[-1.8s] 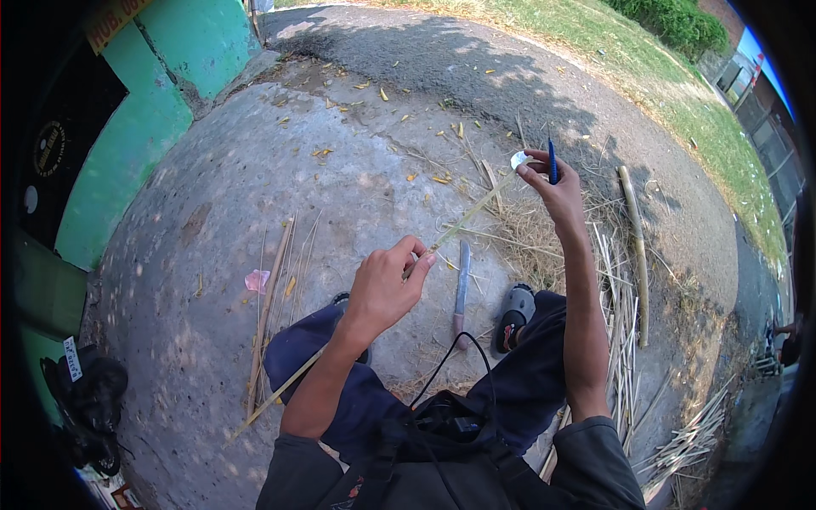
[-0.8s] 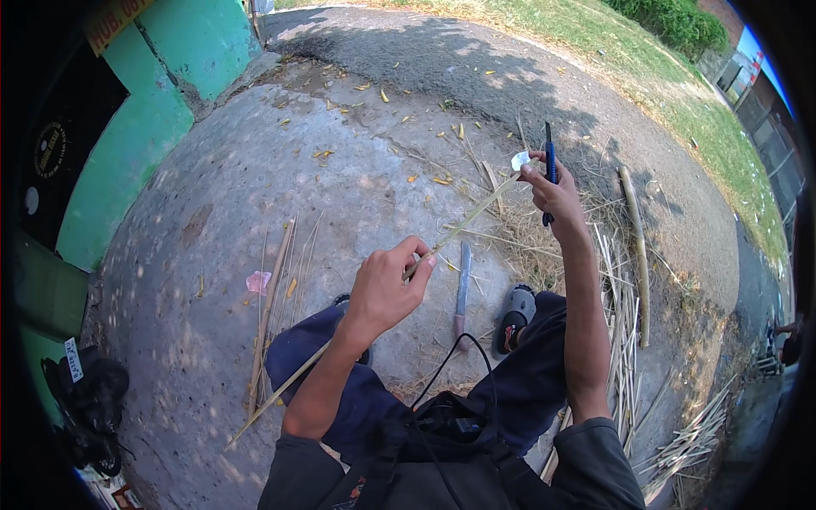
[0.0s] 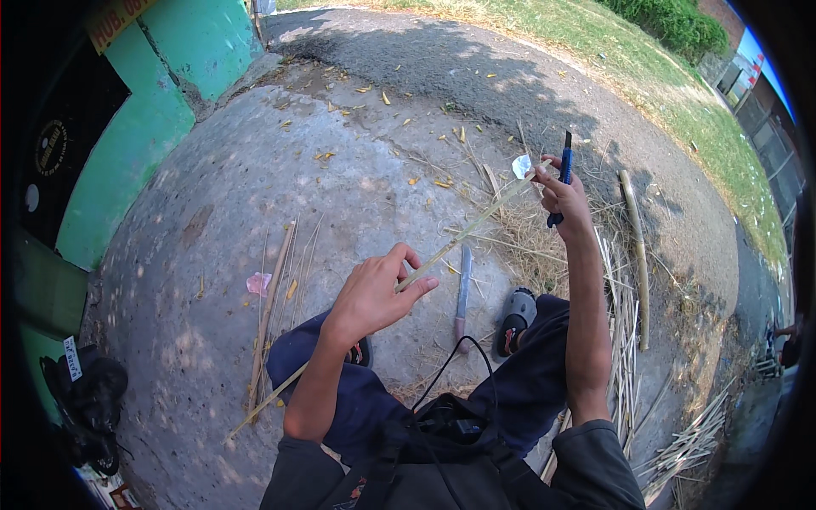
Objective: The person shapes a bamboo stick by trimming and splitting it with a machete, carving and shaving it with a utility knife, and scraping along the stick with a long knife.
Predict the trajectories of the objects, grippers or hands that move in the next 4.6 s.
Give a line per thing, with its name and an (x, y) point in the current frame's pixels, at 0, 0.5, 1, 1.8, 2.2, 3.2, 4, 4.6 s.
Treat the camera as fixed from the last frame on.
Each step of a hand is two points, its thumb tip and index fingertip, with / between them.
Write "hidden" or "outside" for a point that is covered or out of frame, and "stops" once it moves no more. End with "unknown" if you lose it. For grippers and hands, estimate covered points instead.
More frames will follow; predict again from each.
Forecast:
long thin bamboo strip: (402, 284) (373, 277) (303, 281) (302, 290) (309, 284) (291, 306) stops
blue utility knife: (564, 177) (554, 181) (488, 273) (444, 342) (441, 353) stops
machete with wooden handle: (463, 296) (463, 296) (463, 296) (463, 296) (457, 289) (458, 288) (474, 283) (419, 281)
left hand: (435, 282)/(410, 267) (405, 264)/(393, 254) (356, 237)/(346, 233) (350, 249)/(339, 245) (351, 254)/(341, 249) (353, 267)/(344, 262) (390, 274)/(391, 273) (379, 286)/(382, 281)
right hand: (540, 169)/(542, 159) (535, 166)/(537, 160) (490, 272)/(490, 275) (447, 346)/(450, 344) (455, 334)/(465, 328) (448, 335)/(464, 330) (468, 302)/(470, 318) (421, 318)/(430, 328)

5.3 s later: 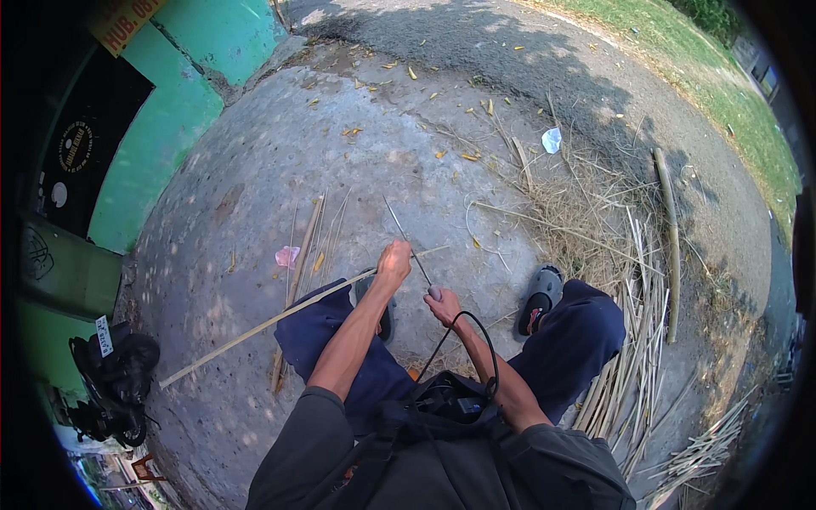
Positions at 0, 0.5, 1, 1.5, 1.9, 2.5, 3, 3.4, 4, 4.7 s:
machete with wooden handle: (413, 252) (417, 248) (422, 253) (418, 246) (413, 245) (422, 234) (428, 231) (414, 226) (420, 227) (427, 237)
right hand: (425, 296)/(432, 300) (431, 296)/(438, 298) (434, 296)/(441, 298) (433, 294)/(440, 295) (432, 292)/(437, 292) (435, 285)/(440, 286) (437, 287)/(443, 288) (429, 287)/(434, 288) (430, 285)/(435, 287) (441, 297)/(448, 298)

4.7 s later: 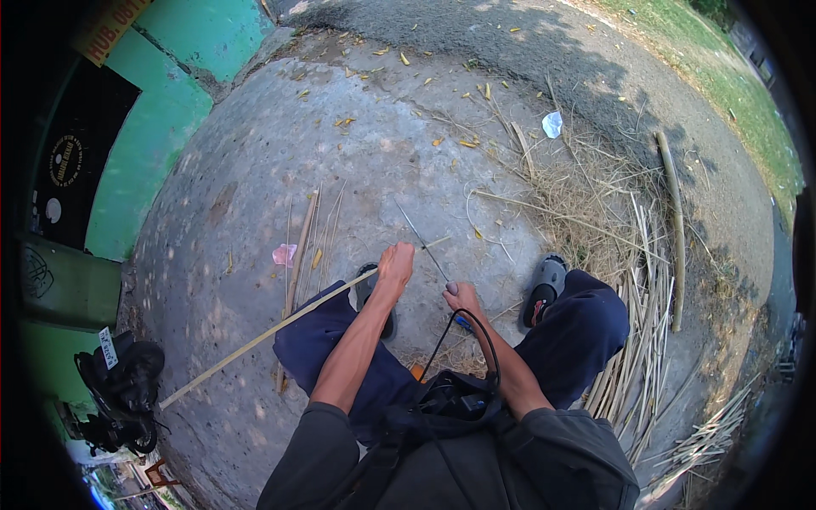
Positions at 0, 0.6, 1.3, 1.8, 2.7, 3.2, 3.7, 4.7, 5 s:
machete with wooden handle: (427, 249) (442, 256) (417, 238) (418, 239) (441, 245) (424, 238) (429, 241) (413, 238) (417, 236)
right hand: (443, 291)/(451, 292) (450, 292)/(457, 294) (429, 277)/(436, 280) (431, 279)/(436, 278) (446, 280)/(451, 282) (433, 277)/(438, 277) (436, 279)/(441, 279) (426, 274)/(433, 276) (430, 275)/(435, 276)

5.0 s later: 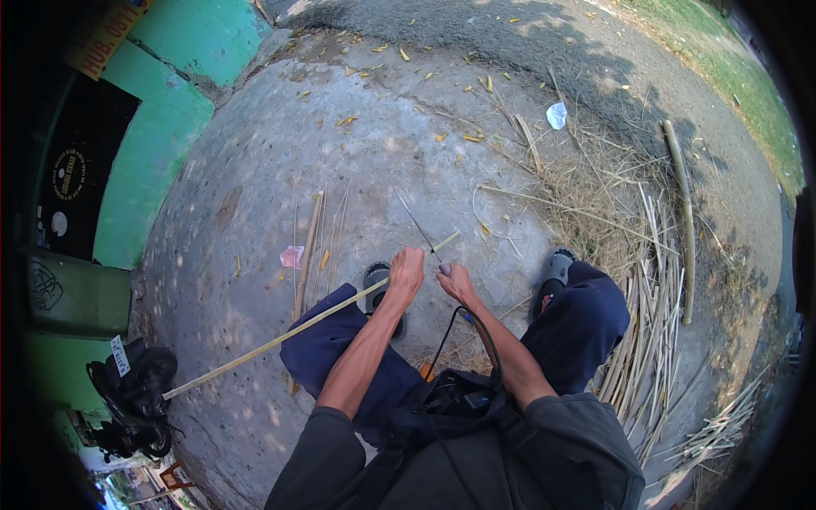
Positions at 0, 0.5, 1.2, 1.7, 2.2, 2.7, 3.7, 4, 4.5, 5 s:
machete with wooden handle: (423, 235) (440, 239) (420, 235) (430, 237) (431, 239) (440, 243) (414, 238) (421, 235) (424, 234) (412, 231)

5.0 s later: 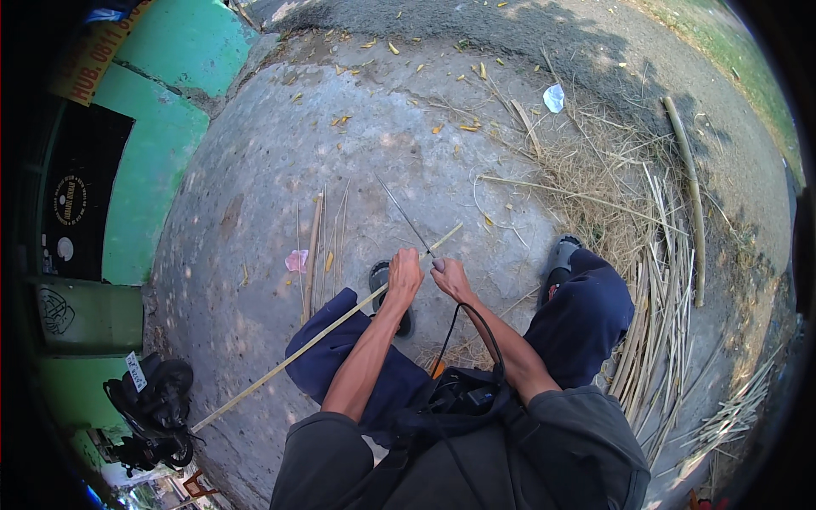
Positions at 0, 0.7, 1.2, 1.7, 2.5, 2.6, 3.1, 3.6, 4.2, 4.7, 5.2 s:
long thin bamboo strip: (337, 325) (342, 322) (338, 320) (340, 321) (345, 322) (345, 324) (345, 323) (336, 324) (325, 317) (271, 262) (361, 160)
machete with wooden handle: (413, 227) (418, 224) (415, 221) (416, 223) (442, 230) (443, 229) (450, 232) (456, 236) (465, 240) (493, 219) (582, 72)
left hand: (414, 263)/(412, 260) (414, 261)/(415, 260) (415, 260)/(415, 259) (416, 260)/(415, 260) (418, 261)/(417, 261) (420, 260)/(420, 260) (418, 260)/(420, 258) (420, 255)/(422, 254) (422, 249)/(424, 248) (373, 230)/(377, 229) (347, 184)/(343, 178)
right hand: (433, 267)/(437, 267) (436, 266)/(441, 267) (436, 267)/(442, 267) (436, 265)/(442, 266) (448, 265)/(453, 266) (453, 264)/(458, 265) (460, 269)/(464, 270) (469, 270)/(474, 271) (480, 275)/(486, 276) (495, 255)/(503, 259) (546, 104)/(528, 104)

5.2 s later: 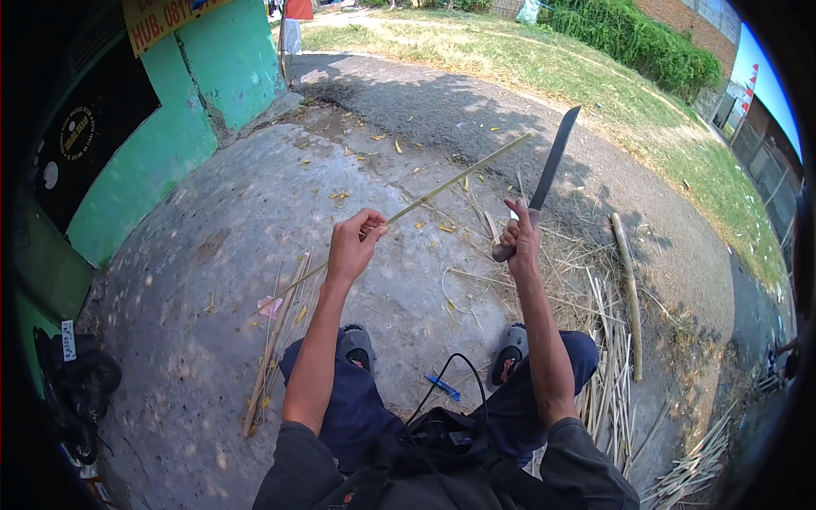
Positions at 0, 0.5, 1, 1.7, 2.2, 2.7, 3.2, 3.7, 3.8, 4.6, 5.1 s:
long thin bamboo strip: (398, 215) (444, 178) (493, 222) (497, 231) (461, 220) (459, 225) (451, 223) (428, 240) (422, 244) (379, 325) (384, 317)
machete with wooden handle: (543, 185) (539, 147) (597, 175) (600, 177) (563, 176) (496, 173) (492, 175) (440, 172) (439, 176) (341, 296) (338, 297)
left hand: (383, 229)/(381, 224) (432, 219)/(425, 212) (470, 253)/(468, 245) (475, 264)/(474, 257) (467, 256)/(461, 247) (466, 257)/(459, 249) (434, 237)/(409, 195) (403, 173)/(414, 219) (374, 190)/(393, 224) (284, 385)/(334, 361) (293, 378)/(341, 358)
right hand: (519, 202)/(506, 204) (493, 191)/(487, 185) (535, 207)/(528, 192) (534, 214)/(526, 220) (525, 210)/(523, 201) (467, 236)/(464, 231) (455, 236)/(455, 237) (428, 264)/(429, 262) (431, 264)/(430, 262) (412, 348)/(424, 380) (403, 348)/(419, 372)

